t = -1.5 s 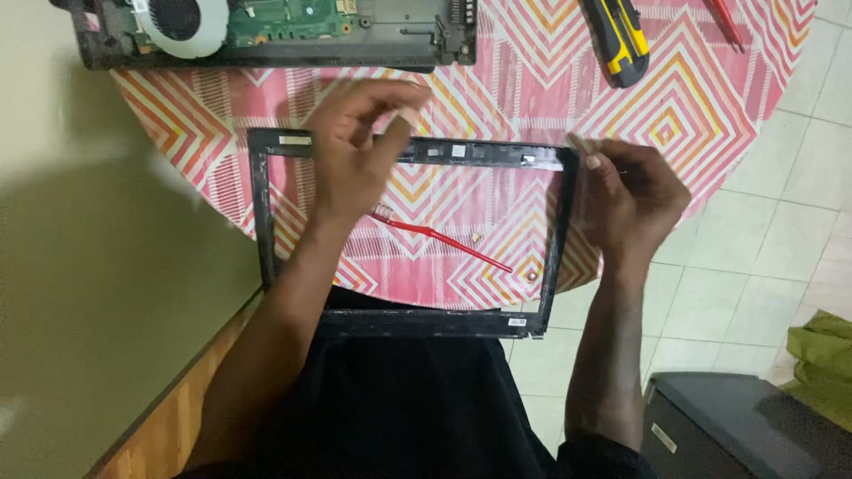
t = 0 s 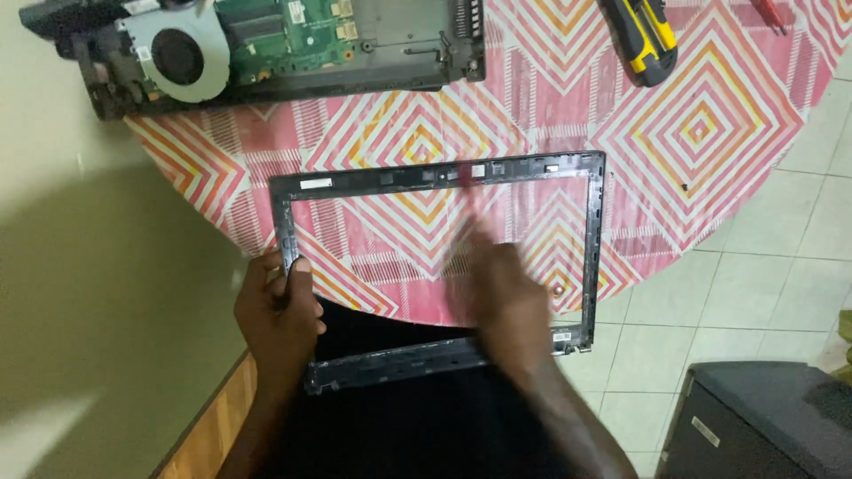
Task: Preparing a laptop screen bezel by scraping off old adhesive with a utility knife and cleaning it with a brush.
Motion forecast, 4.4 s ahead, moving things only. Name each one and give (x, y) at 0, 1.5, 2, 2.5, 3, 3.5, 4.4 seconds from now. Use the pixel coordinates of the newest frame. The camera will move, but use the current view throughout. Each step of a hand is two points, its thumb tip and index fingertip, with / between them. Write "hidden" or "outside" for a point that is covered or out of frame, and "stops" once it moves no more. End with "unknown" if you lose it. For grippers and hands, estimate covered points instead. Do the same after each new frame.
black laptop screen bezel: (442, 270) (405, 230) (408, 231) (402, 224) (401, 225) (403, 225) (448, 193)
red toothbrush: (473, 220) (640, 223) (597, 184) (565, 270) (560, 262) (571, 272) (598, 307)
left hand: (300, 264)/(296, 257) (294, 251)/(248, 231) (525, 189)/(556, 124) (528, 177)/(553, 118) (525, 173)/(551, 114) (529, 175)/(552, 117) (588, 148)/(579, 77)
right hand: (482, 266)/(471, 244) (626, 263)/(634, 233) (598, 216)/(599, 186) (567, 308)/(568, 279) (558, 300)/(565, 267) (567, 309)/(576, 282) (585, 335)/(595, 314)

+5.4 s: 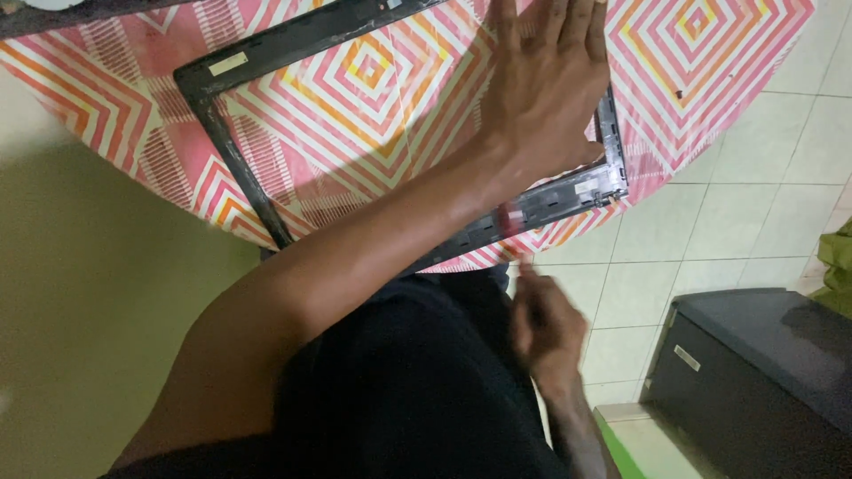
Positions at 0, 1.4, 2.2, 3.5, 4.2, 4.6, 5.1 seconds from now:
black laptop screen bezel: (406, 113) (437, 128) (435, 121) (415, 169) (367, 174) (376, 169) (375, 163)
red toothbrush: (519, 253) (620, 222) (618, 111) hidden (609, 46) stops
yellow and black utility knife: outside outside outside outside (407, 147) (320, 192) (327, 145)
left hand: (592, 146)/outside (572, 195)/outside (285, 266)/(288, 259) (274, 233)/(212, 176) (245, 234)/(188, 194) (284, 245)/(197, 188) (283, 241)/(195, 186)
right hand: (519, 289)/(515, 272) (605, 251)/(629, 206) (623, 149)/(630, 119) outside (391, 228)/(413, 115) (309, 232)/(295, 148) (313, 181)/(295, 92)

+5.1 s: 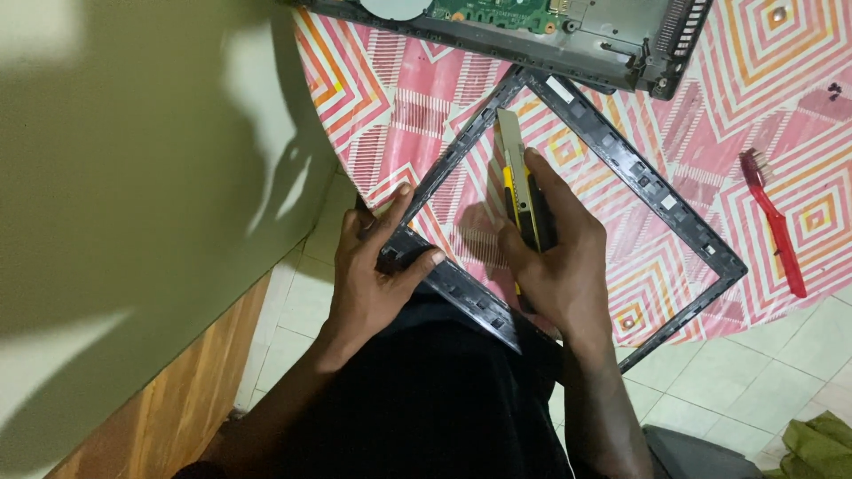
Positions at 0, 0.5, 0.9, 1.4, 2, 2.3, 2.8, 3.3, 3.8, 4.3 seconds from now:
yellow and black utility knife: (524, 202) (514, 206) (529, 197) (527, 203) (516, 214) (516, 219) (511, 221) (503, 234) stops
right hand: (506, 226)/(527, 156) (500, 233)/(517, 163) (515, 226)/(529, 154) (515, 230)/(519, 161) (506, 243)/(510, 176) (499, 244)/(508, 181) (495, 247)/(505, 180) (494, 260)/(491, 192) stops

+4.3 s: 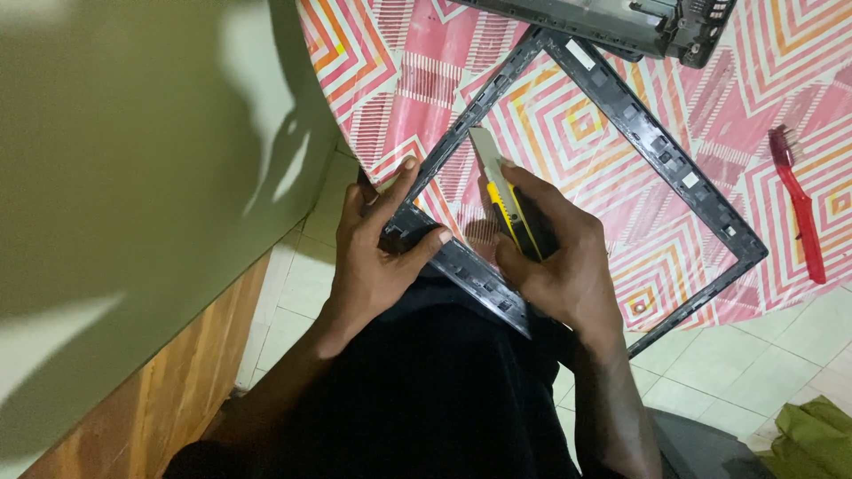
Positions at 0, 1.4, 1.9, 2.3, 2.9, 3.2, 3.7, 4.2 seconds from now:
yellow and black utility knife: (514, 214) (548, 211) (514, 199) (511, 199) (506, 201) (504, 205) (490, 215) (483, 236)
right hand: (507, 246)/(503, 172) (528, 226)/(546, 193) (491, 183)/(480, 136) (489, 185)/(479, 128) (482, 186)/(474, 133) (478, 187)/(469, 141) (464, 201)/(460, 154) (461, 213)/(463, 149)

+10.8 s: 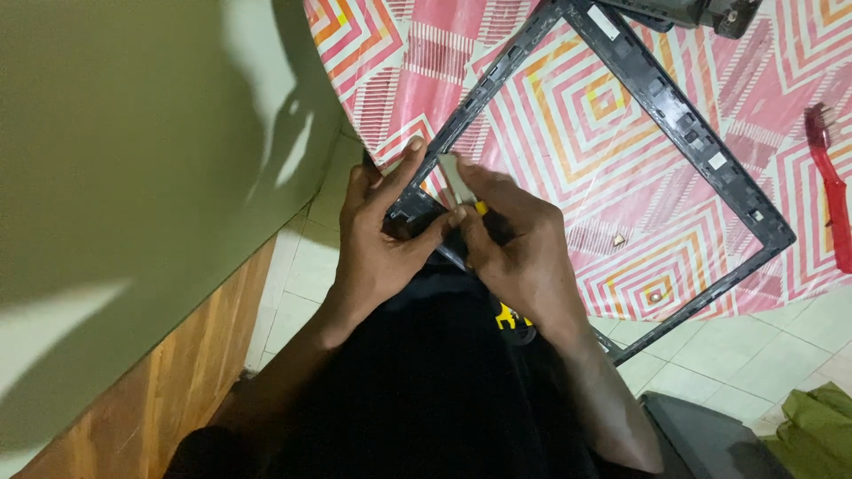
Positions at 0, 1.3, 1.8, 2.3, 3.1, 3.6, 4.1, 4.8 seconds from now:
left hand: (455, 215)/(413, 141) (453, 213)/(414, 142) (454, 215)/(415, 142) (414, 226)/(415, 143) (425, 217)/(418, 148) stops
right hand: (462, 209)/(459, 165) (453, 214)/(451, 168) (454, 215)/(441, 173) (458, 217)/(457, 172) (458, 212)/(463, 169) (460, 216)/(462, 166) (461, 216)/(464, 165) (454, 217)/(454, 169)

